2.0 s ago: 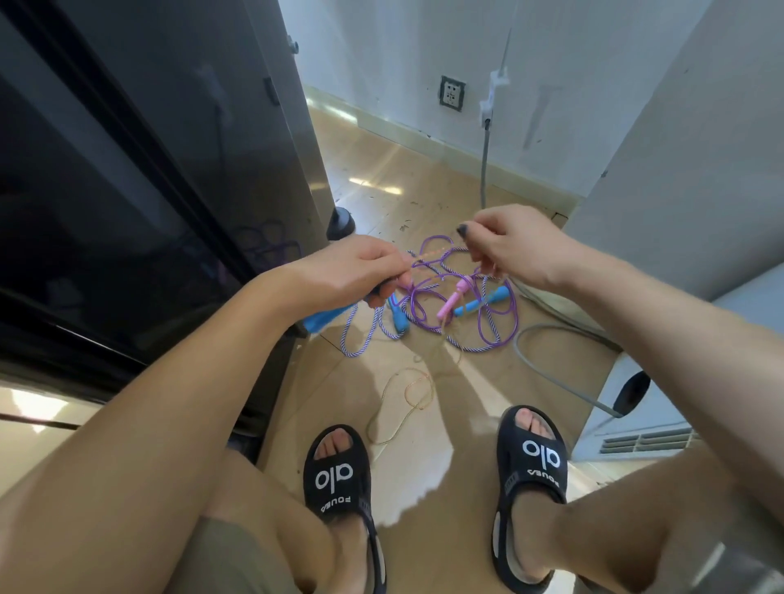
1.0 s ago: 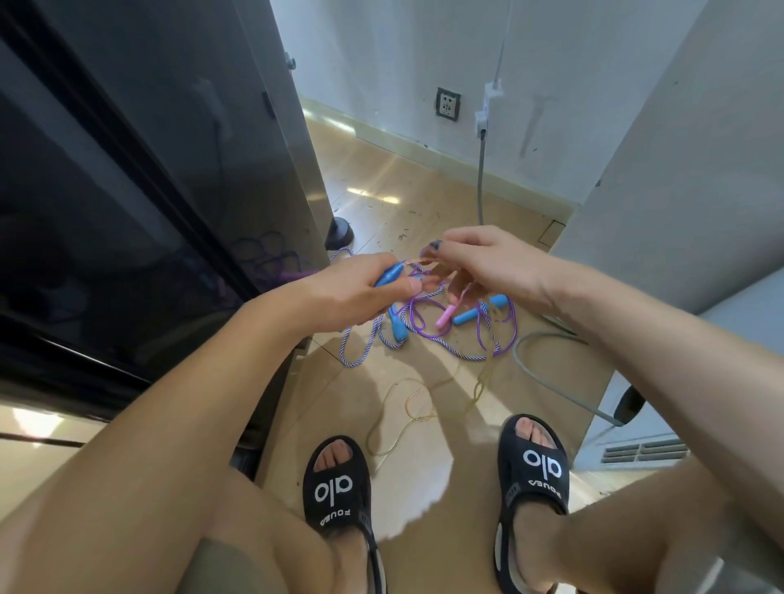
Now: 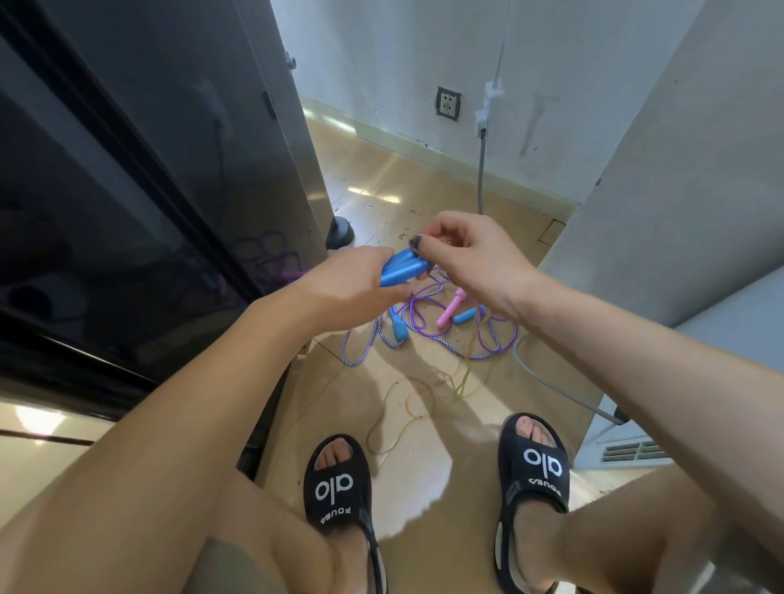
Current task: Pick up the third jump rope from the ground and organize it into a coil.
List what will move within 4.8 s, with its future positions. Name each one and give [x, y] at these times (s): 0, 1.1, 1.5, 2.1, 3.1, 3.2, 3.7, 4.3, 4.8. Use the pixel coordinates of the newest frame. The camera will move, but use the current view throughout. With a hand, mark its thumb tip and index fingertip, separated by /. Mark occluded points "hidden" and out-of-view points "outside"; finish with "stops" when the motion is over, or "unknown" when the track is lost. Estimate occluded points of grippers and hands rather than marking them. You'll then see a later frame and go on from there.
orange-green jump rope with blue handles: [402, 268] [388, 286] [449, 320] [379, 243] [448, 299] [439, 285] [379, 255] [378, 290] [402, 296]
left hand: [411, 283]/[392, 284] [406, 308]/[372, 295] [459, 328]/[415, 336] [361, 238]/[357, 259] [429, 288]/[418, 300] [422, 275]/[408, 295] [385, 283]/[384, 269] [367, 294]/[361, 291] [387, 310]/[383, 280]
right hand: [416, 240]/[421, 256] [397, 298]/[420, 304] [420, 267]/[422, 266] [395, 265]/[405, 299] [378, 227]/[440, 267] [377, 223]/[427, 272] [400, 258]/[405, 310] [379, 263]/[408, 288] [380, 247]/[415, 277]

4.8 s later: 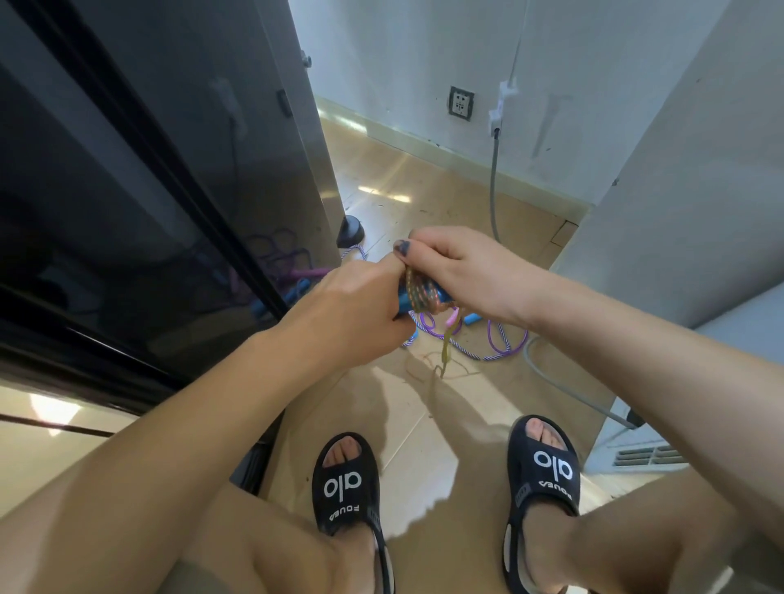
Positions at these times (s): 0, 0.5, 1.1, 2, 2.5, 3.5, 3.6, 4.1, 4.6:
orange-green jump rope with blue handles: [419, 294] [419, 290] [394, 256] [458, 328] [371, 252] [408, 266] [380, 253] [384, 296] [381, 253]
left hand: [402, 308]/[399, 278] [398, 292]/[378, 296] [362, 283]/[358, 288] [417, 323]/[413, 320] [352, 288]/[346, 280] [397, 293]/[387, 268] [377, 284]/[369, 270] [362, 295]/[361, 299] [391, 301]/[366, 295]
right hand: [398, 244]/[433, 275] [402, 238]/[439, 267] [408, 275]/[415, 314] [392, 261]/[453, 281] [397, 308]/[423, 343] [409, 281]/[431, 298] [394, 278]/[433, 322] [362, 249]/[426, 273] [409, 247]/[449, 280]

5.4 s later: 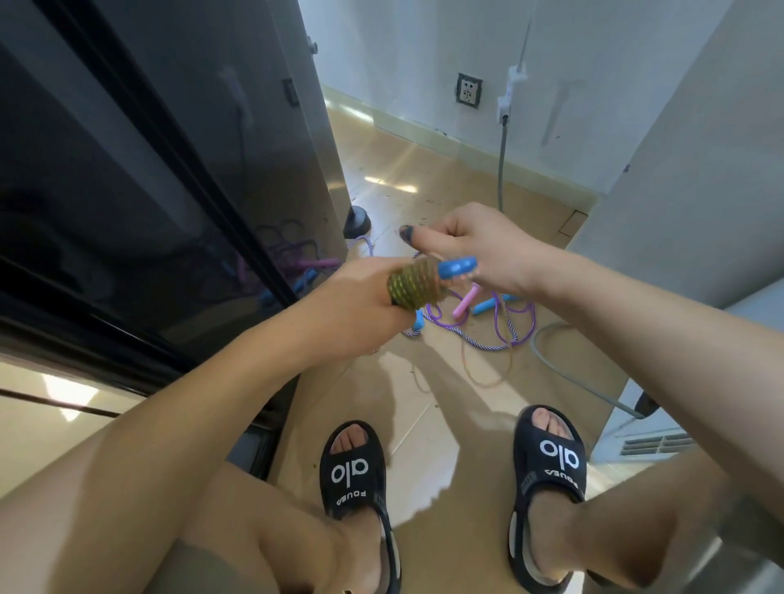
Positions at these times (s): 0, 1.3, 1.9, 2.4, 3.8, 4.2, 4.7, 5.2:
orange-green jump rope with blue handles: [416, 282] [384, 239] [394, 287] [389, 266] [395, 258] [393, 242] [391, 232] [386, 231]
left hand: [403, 310]/[398, 306] [395, 290]/[367, 279] [407, 325]/[396, 312] [421, 269]/[415, 267] [415, 256]/[404, 264] [423, 246]/[403, 253] [424, 237]/[401, 246] [417, 234]/[396, 240]
right hand: [407, 237]/[463, 258] [415, 240]/[460, 267] [387, 252]/[428, 272] [400, 234]/[429, 263] [391, 228]/[390, 240] [427, 220]/[434, 198] [447, 222]/[450, 229] [442, 220]/[429, 213]

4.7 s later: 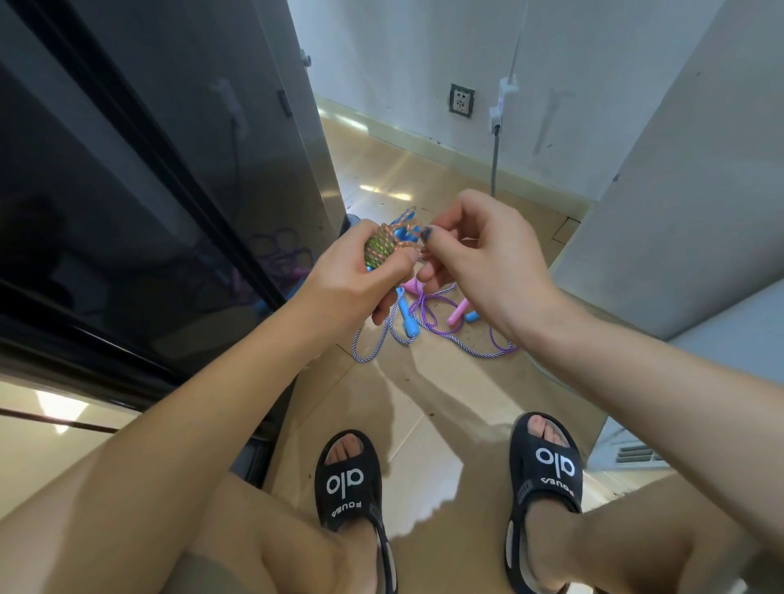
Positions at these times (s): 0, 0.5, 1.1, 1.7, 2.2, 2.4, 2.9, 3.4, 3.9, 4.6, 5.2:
orange-green jump rope with blue handles: [382, 245] [377, 243] [379, 241] [376, 252] [377, 277] [378, 279] [377, 276] [376, 276] [388, 276] [439, 263] [407, 275]
left hand: [414, 249]/[393, 258] [407, 246]/[387, 252] [410, 245]/[394, 251] [402, 254]/[403, 263] [387, 272]/[395, 287] [395, 272]/[391, 291] [389, 265]/[393, 281] [398, 294]/[389, 298] [421, 274]/[403, 281] [453, 263]/[445, 254] [410, 239]/[408, 248]
right hand: [437, 235]/[439, 242] [432, 233]/[419, 226] [426, 227]/[429, 211] [419, 224]/[423, 232] [406, 253]/[419, 255] [409, 246]/[426, 252] [416, 248]/[405, 231] [396, 229]/[404, 210] [419, 237]/[403, 227] [437, 218]/[441, 201] [419, 217]/[416, 184]

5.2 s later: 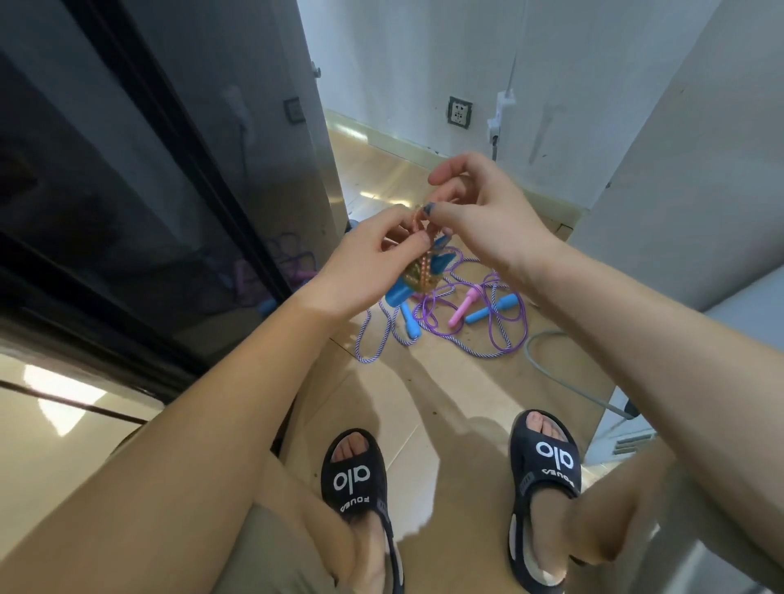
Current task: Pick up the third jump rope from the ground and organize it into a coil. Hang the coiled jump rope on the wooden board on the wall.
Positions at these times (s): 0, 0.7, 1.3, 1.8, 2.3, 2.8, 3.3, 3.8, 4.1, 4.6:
orange-green jump rope with blue handles: [423, 269] [472, 49] hidden hidden hidden outside outside outside outside outside
left hand: [426, 236]/[423, 245] [461, 7]/[455, 27] unknown
right hand: [435, 215]/[433, 185] [482, 16]/[470, 13] unknown

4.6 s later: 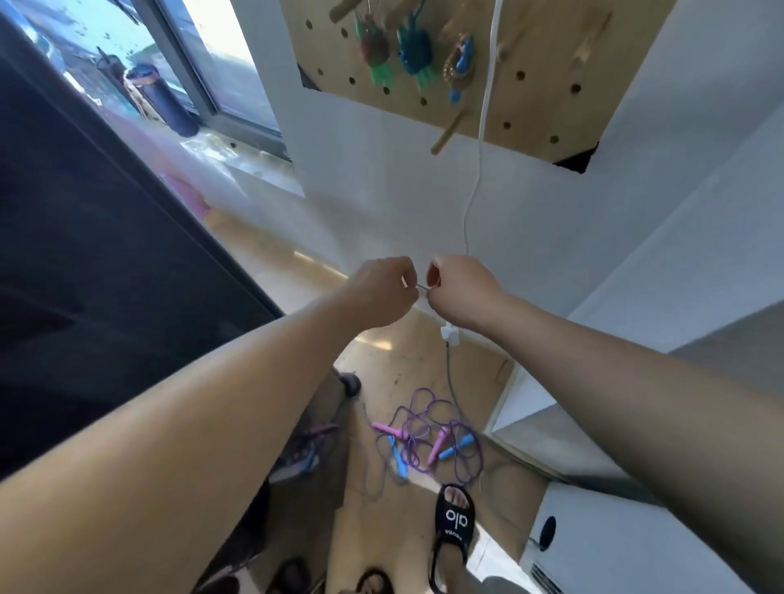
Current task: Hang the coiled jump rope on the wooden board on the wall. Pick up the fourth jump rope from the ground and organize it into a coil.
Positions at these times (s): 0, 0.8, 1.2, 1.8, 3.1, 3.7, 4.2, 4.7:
purple jump rope with pink handles: [431, 437] [431, 437] [431, 437] [415, 464] [413, 550] [412, 528] [414, 489] [416, 531]
left hand: [410, 285]/[413, 286] [393, 467]/[395, 459] [407, 483]/[403, 462] [416, 497]/[410, 461] [424, 574]/[414, 589] [420, 561]/[410, 571] [403, 551]/[388, 561] [406, 561]/[395, 575]
right hand: [442, 292]/[430, 285] [424, 473]/[419, 469] [412, 470]/[418, 466] [405, 470]/[405, 477] [411, 572]/[420, 577] [412, 550]/[411, 552] [446, 527]/[458, 529] [413, 560]/[424, 574]

